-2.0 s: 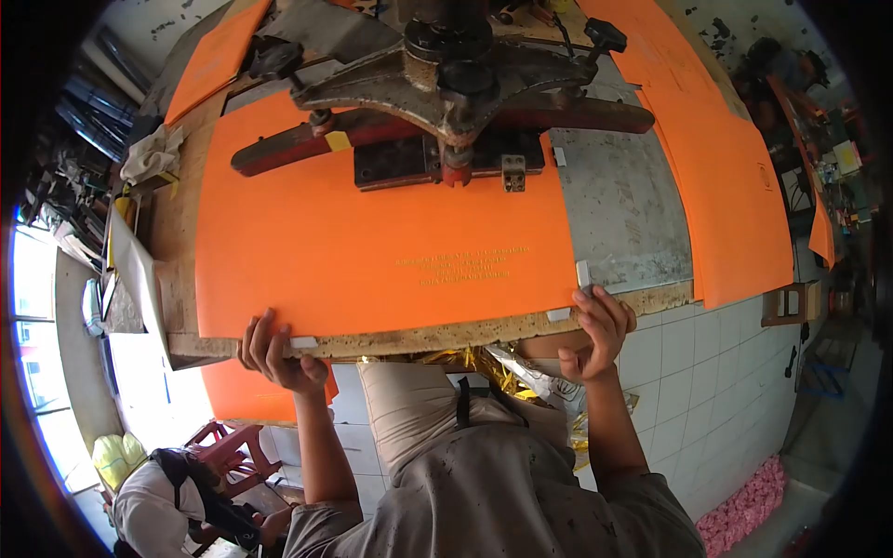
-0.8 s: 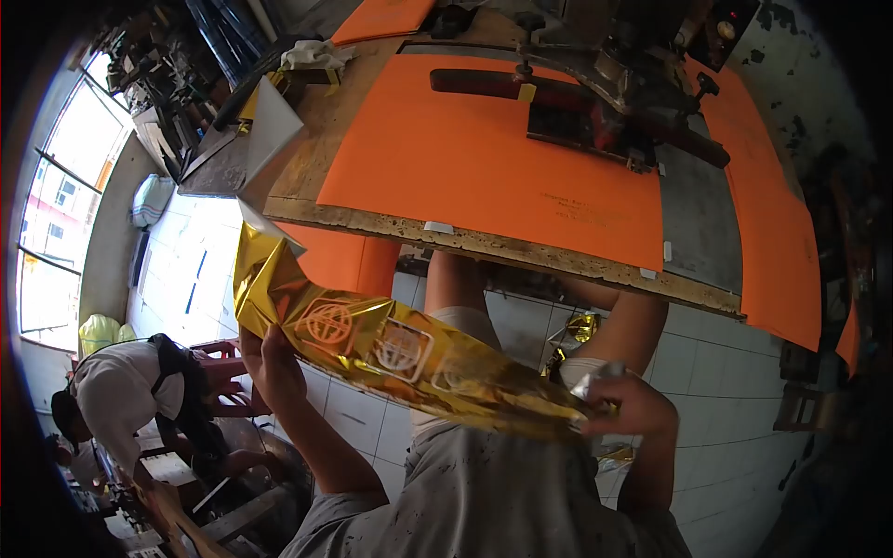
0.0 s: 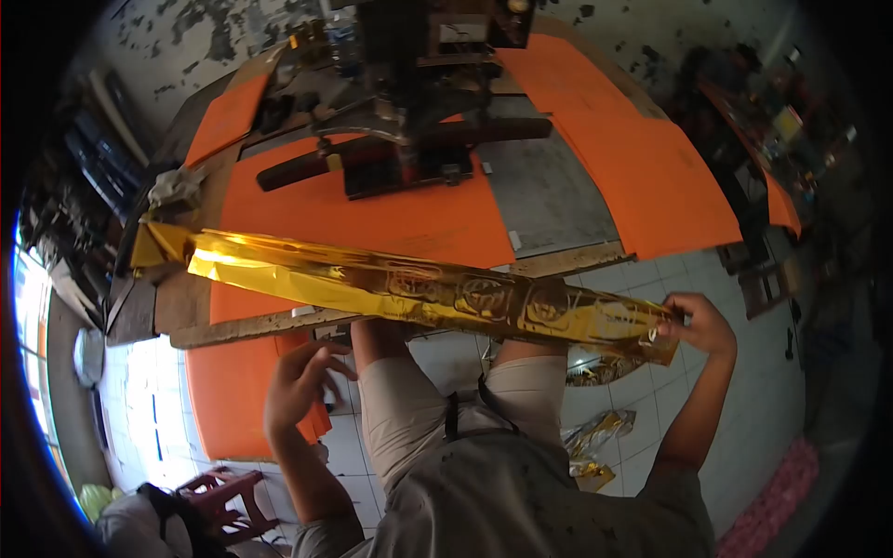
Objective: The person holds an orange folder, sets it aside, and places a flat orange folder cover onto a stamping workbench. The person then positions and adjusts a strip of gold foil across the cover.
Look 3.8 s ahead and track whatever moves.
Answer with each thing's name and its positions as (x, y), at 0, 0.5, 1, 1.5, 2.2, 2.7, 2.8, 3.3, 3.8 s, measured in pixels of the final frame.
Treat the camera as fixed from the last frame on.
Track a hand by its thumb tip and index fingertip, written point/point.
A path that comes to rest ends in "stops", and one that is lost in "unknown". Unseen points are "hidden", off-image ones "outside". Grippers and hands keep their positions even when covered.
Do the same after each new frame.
gold foil strip: (412, 289) (429, 270) (428, 256) (386, 212) (360, 193) (341, 196) (341, 210) (341, 198) (340, 191)
left hand: (323, 346)/(343, 352) (233, 277)/(220, 252) (238, 247)/(229, 220) (251, 234)/(241, 210) (265, 209)/(258, 188) (269, 210)/(262, 188) unknown
right hand: (658, 330)/(670, 325) (650, 304)/(656, 298) (663, 250)/(663, 263) (624, 179)/(631, 180) (607, 134)/(617, 140) (609, 133)/(618, 140) (610, 133)/(619, 139) (610, 132)/(620, 140) (611, 133)/(621, 118)

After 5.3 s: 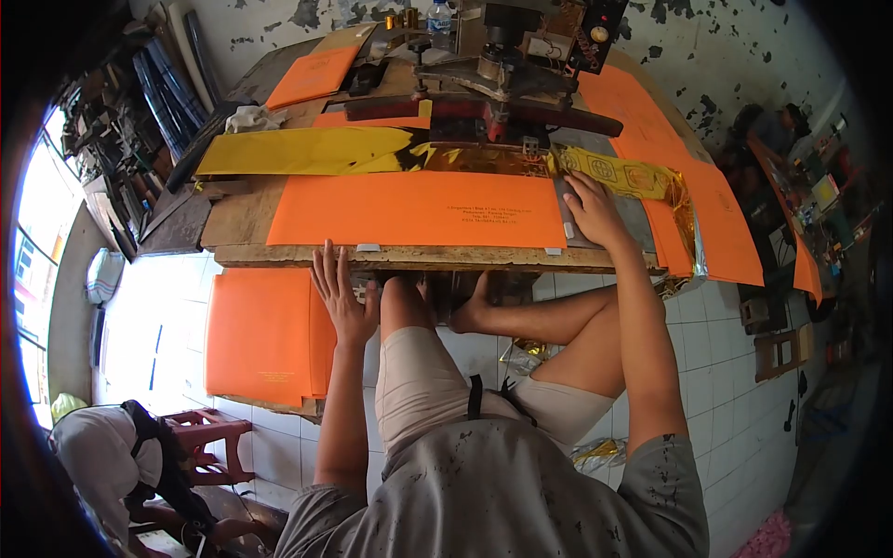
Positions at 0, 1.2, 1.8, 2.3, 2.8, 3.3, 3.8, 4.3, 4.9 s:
gold foil strip: (440, 156) (439, 234) (411, 231) (413, 230) (422, 285) (447, 333) (452, 317) (462, 250) (461, 211)
left hand: (369, 280)/(342, 247) (528, 300)/(543, 281) (534, 315)/(550, 299) (534, 329)/(548, 314) (499, 393)/(518, 364) (452, 405)/(473, 340) (380, 356)/(398, 312) (333, 187)/(323, 153) (335, 157)/(330, 149)
right hand: (567, 196)/(568, 178) (562, 375)/(563, 356) (583, 308)/(603, 264) (585, 310)/(588, 290) (614, 368)/(623, 357) (631, 387)/(640, 374) (650, 369)/(656, 366) (675, 312)/(677, 316) (669, 248)/(672, 259)

